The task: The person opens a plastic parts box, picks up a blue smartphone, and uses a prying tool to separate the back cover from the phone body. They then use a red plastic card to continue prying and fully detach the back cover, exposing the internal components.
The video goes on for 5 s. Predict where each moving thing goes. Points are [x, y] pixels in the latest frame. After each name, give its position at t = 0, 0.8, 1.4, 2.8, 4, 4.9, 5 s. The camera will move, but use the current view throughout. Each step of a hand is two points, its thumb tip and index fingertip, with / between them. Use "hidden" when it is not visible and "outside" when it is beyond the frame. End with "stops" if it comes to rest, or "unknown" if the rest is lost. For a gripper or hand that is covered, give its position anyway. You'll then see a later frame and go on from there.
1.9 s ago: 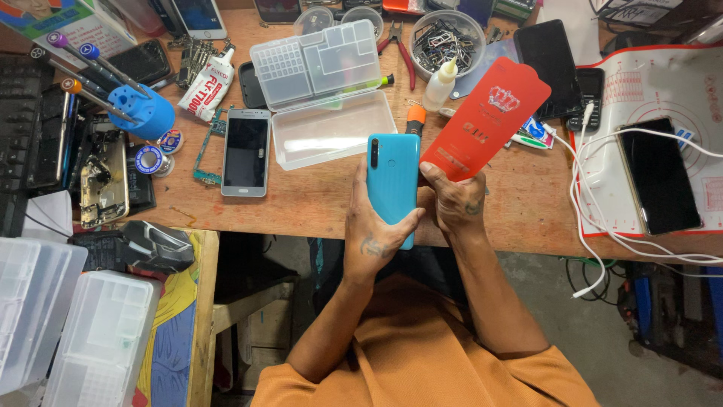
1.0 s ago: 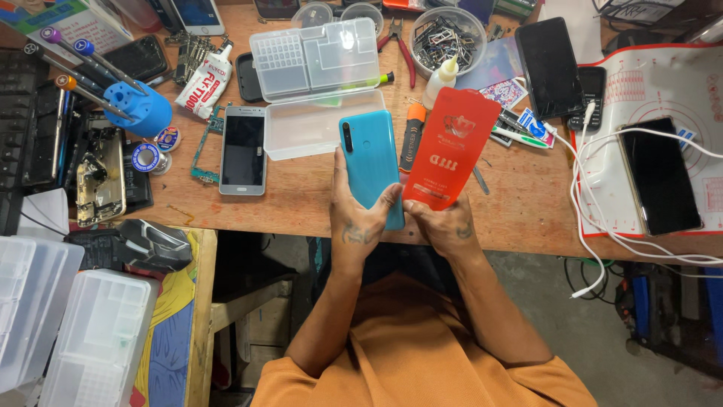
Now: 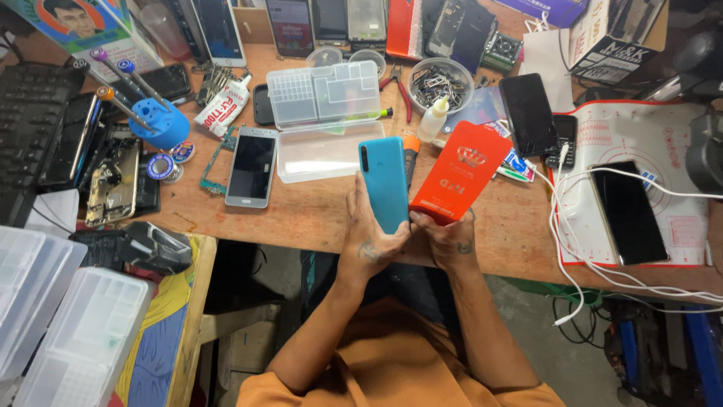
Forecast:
blue smartphone: [385, 187] [395, 190] [398, 194] [397, 191] [405, 200] stops
red plastic card: [461, 172] [453, 182] [456, 180] [508, 181] stops
left hand: [405, 222]/[353, 172] [408, 234]/[368, 171] [413, 235]/[375, 175] [410, 232]/[379, 178] [412, 244]/[385, 178] stops
right hand: [413, 214]/[417, 203] [412, 224]/[415, 210] [414, 225]/[418, 210] [413, 222]/[411, 200] [421, 205]/[435, 155] [428, 194]/[435, 159] [420, 207]/[435, 158]

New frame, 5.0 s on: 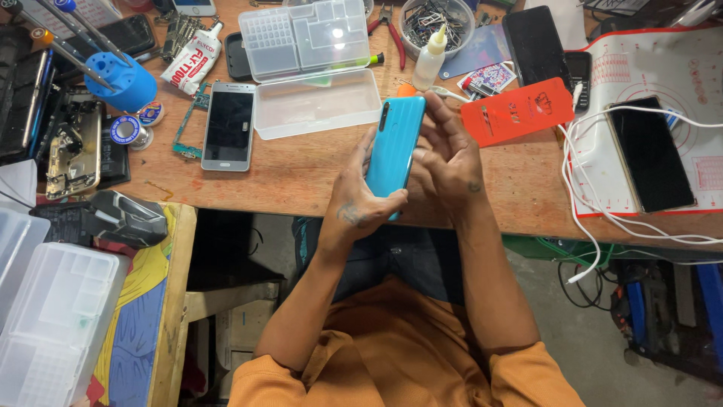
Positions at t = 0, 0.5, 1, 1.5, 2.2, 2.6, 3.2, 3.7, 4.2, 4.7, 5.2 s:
blue smartphone: [395, 149] [394, 146] [396, 144] [392, 139] [397, 140] [392, 139] [413, 138] stops
left hand: [403, 194]/[375, 125] [403, 192]/[373, 125] [401, 192]/[375, 127] [399, 186]/[366, 126] [408, 190]/[370, 130] [408, 184]/[370, 132] [422, 207]/[406, 163] [413, 198]/[402, 165] [408, 197]/[396, 164] stops
right hand: [415, 154]/[429, 95] [405, 183]/[414, 105] [405, 178]/[414, 103] [404, 206]/[403, 137] [393, 206]/[407, 138] [402, 209]/[410, 134] [420, 194]/[431, 124] [413, 195]/[426, 123] [407, 193]/[425, 122] [412, 192]/[423, 122] [414, 191]/[422, 121]

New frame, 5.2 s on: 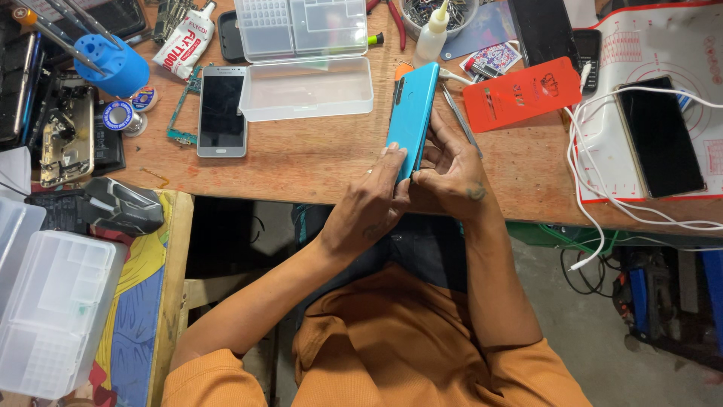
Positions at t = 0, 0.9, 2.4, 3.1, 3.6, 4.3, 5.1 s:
left hand: [406, 184]/[399, 149] [403, 185]/[404, 150] [385, 182]/[391, 153] [379, 196]/[387, 156] [392, 180]/[397, 156] stops
right hand: [415, 179]/[424, 105] [420, 175]/[420, 111] [414, 169]/[428, 111] [405, 174]/[430, 111] [411, 169]/[428, 120] [411, 175]/[426, 125] [425, 170]/[435, 124]

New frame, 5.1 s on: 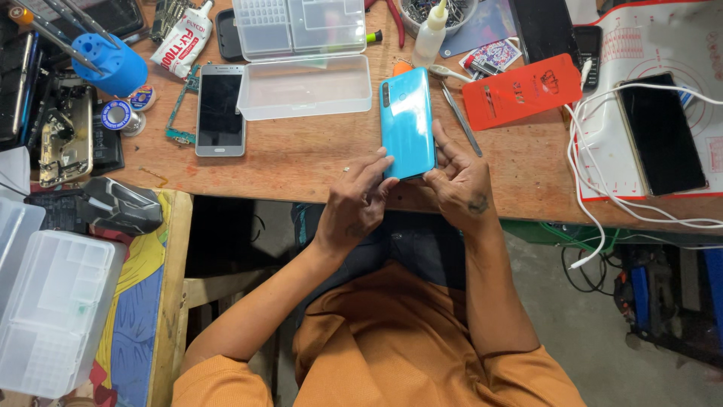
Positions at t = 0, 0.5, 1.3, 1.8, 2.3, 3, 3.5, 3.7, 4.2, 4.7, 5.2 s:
blue smartphone: [407, 124] [406, 124] [408, 120] [404, 124] [405, 131] [414, 138] stops
left hand: [393, 180]/[391, 157] [377, 182]/[389, 153] [407, 162]/[392, 128] [419, 150]/[392, 115] [415, 165]/[389, 118] [415, 177]/[402, 133] [423, 129]/[411, 106] [420, 131]/[411, 113] [425, 139]/[411, 113] [422, 124]/[407, 102] [433, 136]/[410, 103]
right hand: [424, 168]/[435, 123] [418, 167]/[433, 126] [420, 178]/[441, 127] [412, 187]/[428, 134] [426, 164]/[418, 122] [424, 150]/[414, 118] [421, 148]/[414, 112] [423, 149]/[416, 115] [421, 149]/[411, 116] [420, 150]/[412, 122] [422, 151]/[412, 123]

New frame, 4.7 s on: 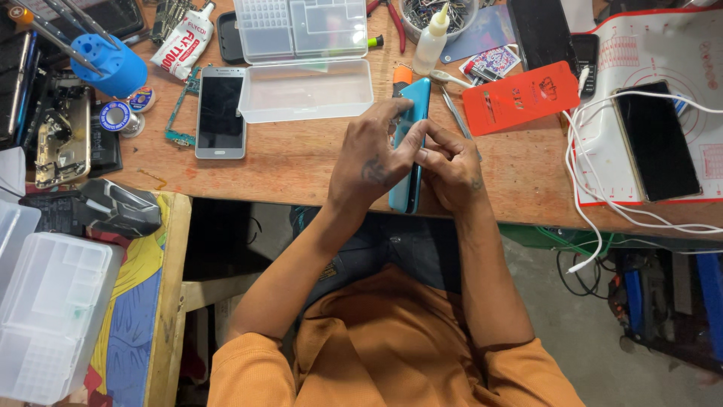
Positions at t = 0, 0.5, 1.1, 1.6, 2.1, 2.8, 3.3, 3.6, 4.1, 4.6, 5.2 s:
left hand: [422, 128]/[407, 106] [433, 139]/[410, 106] [444, 142]/[414, 118] [435, 139]/[415, 111] [426, 108]/[404, 62] [417, 113]/[412, 78] [422, 104]/[413, 77] [418, 103]/[411, 78] [423, 98]/[414, 82] [412, 93]/[414, 84] [426, 91]/[417, 77]
right hand: [420, 153]/[411, 125] [421, 154]/[411, 126] [422, 156]/[413, 125] [421, 156]/[411, 128] [421, 164]/[415, 117] [417, 165]/[413, 119] [414, 168]/[411, 121] stops

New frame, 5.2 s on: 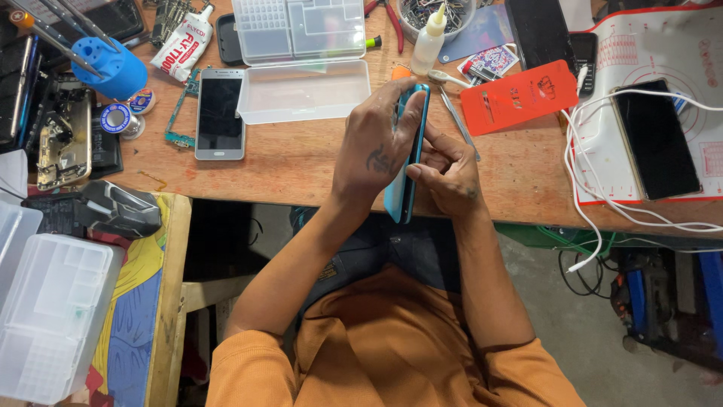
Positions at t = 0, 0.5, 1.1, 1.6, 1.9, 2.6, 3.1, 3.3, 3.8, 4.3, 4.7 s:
left hand: [423, 92]/[414, 78] [424, 95]/[416, 81] [408, 98]/[404, 60] [402, 116]/[396, 72] [400, 115]/[397, 70] [395, 113]/[389, 61] [391, 132]/[407, 94] [389, 133]/[407, 105] [399, 140]/[404, 85] [385, 147]/[396, 119] [387, 145]/[400, 118]

